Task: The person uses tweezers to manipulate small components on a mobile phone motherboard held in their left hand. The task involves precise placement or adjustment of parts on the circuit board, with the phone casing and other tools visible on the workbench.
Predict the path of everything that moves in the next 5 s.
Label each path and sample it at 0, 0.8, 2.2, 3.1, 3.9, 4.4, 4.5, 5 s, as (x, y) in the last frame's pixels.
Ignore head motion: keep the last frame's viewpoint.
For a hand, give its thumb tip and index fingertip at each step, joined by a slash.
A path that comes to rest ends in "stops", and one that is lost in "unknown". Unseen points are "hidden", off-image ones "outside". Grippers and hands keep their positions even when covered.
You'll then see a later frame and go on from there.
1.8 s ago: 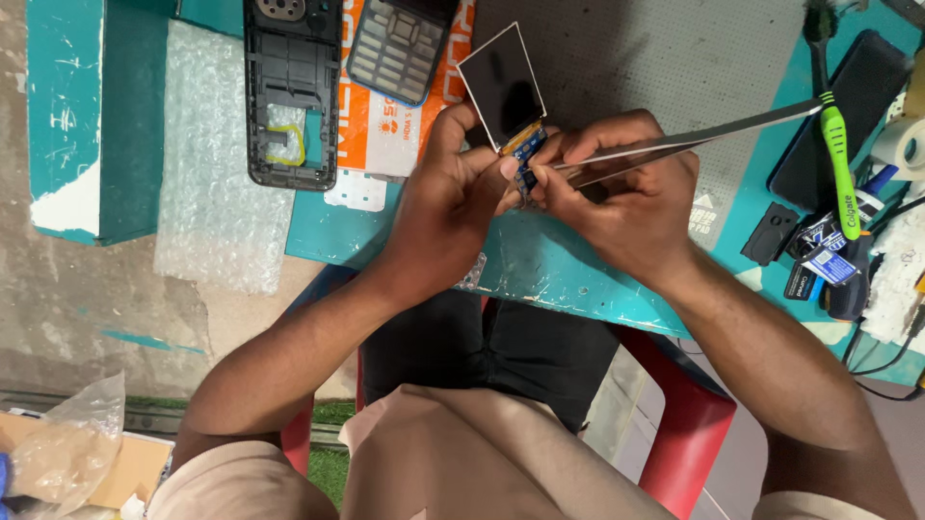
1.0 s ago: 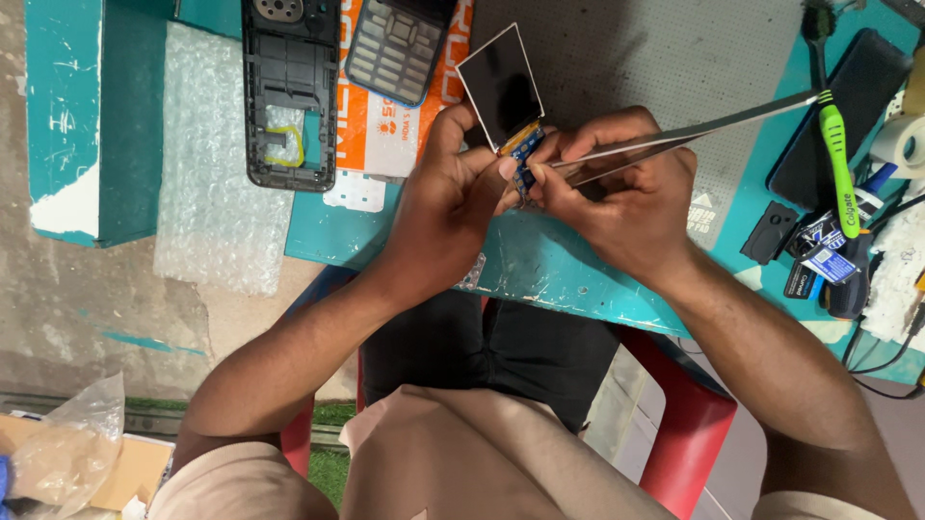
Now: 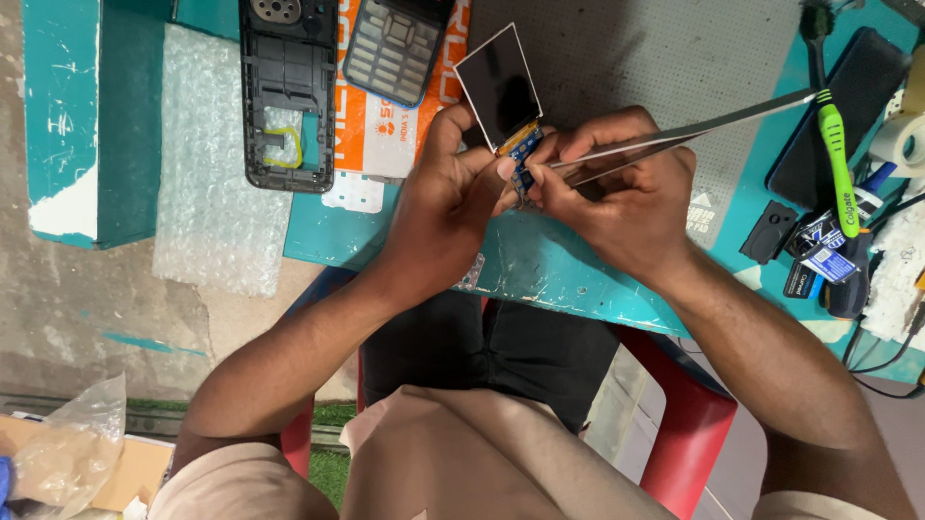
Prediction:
blue phone motherboard with attached screen: (512, 123) (510, 121) (515, 128) (505, 117) (517, 103) stops
long metal tweezers: (676, 134) (674, 130) (637, 130) (659, 142) (669, 146) stops
left hand: (509, 167)/(491, 112) (513, 162)/(502, 126) (514, 156)/(504, 117) (504, 156)/(490, 115) (514, 149)/(498, 103) (515, 147)/(505, 103) (516, 146)/(506, 105) (518, 145)/(537, 135)

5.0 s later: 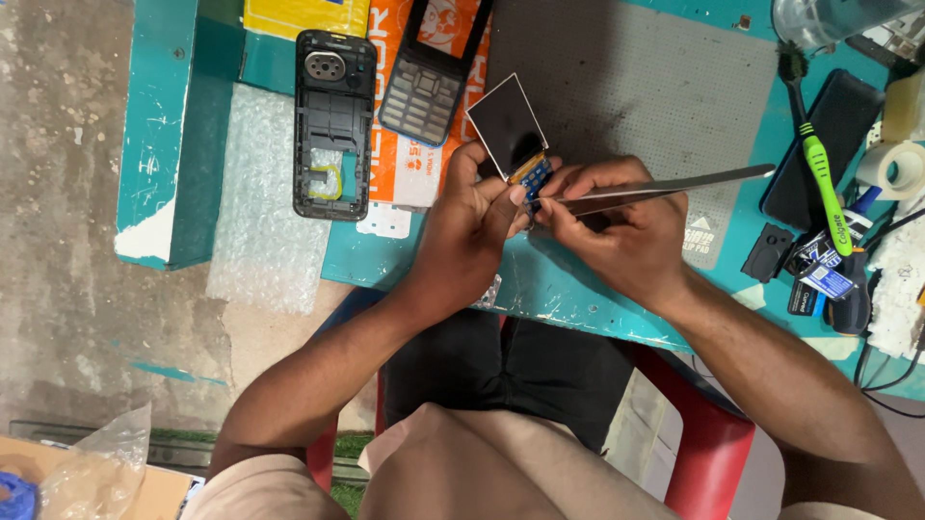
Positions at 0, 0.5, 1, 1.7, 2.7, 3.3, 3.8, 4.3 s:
long metal tweezers: (653, 188) (655, 183) (658, 180) (653, 179) (656, 171) stops
left hand: (522, 189)/(539, 177) (523, 187)/(516, 155) (519, 185)/(506, 147) stops

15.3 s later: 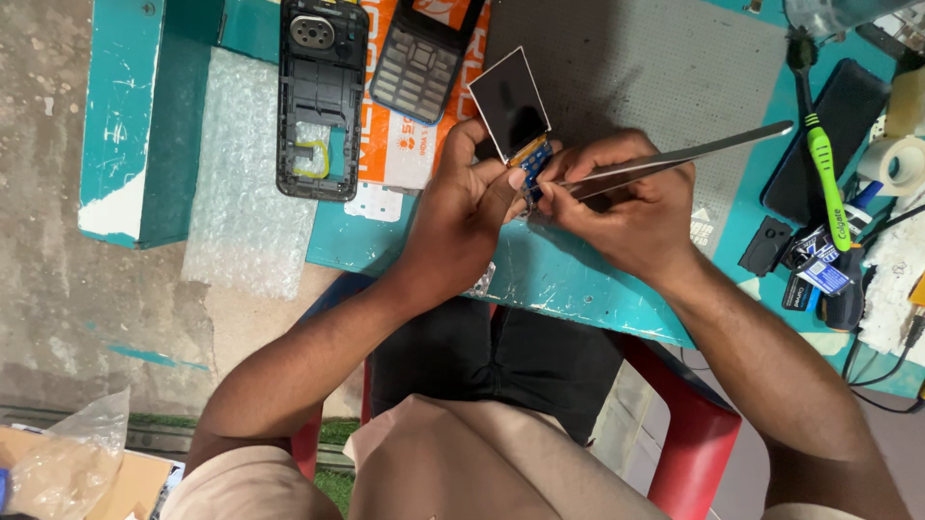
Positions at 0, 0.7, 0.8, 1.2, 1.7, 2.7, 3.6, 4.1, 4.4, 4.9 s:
long metal tweezers: (663, 159) (658, 153) (658, 152) (660, 150) (660, 144) stops

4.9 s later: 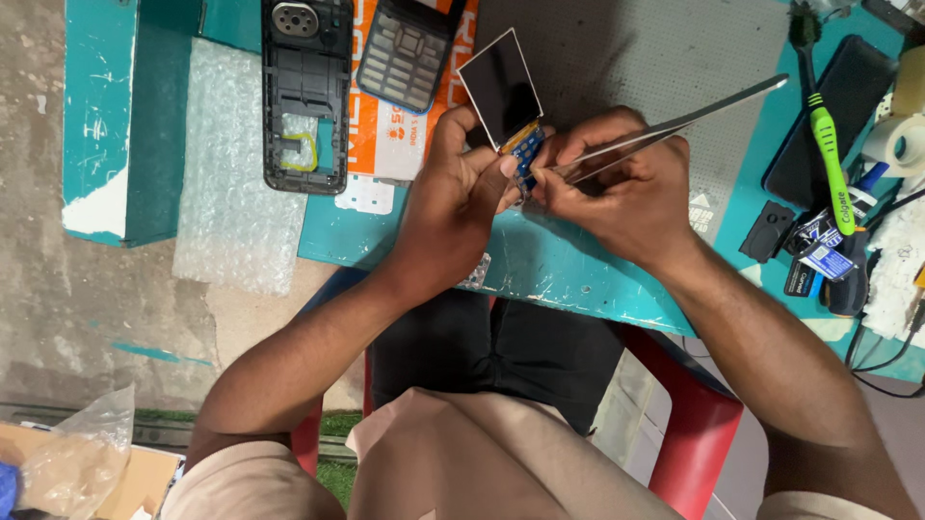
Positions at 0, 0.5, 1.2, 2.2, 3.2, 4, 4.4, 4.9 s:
long metal tweezers: (658, 131) (658, 132) (651, 141) stops

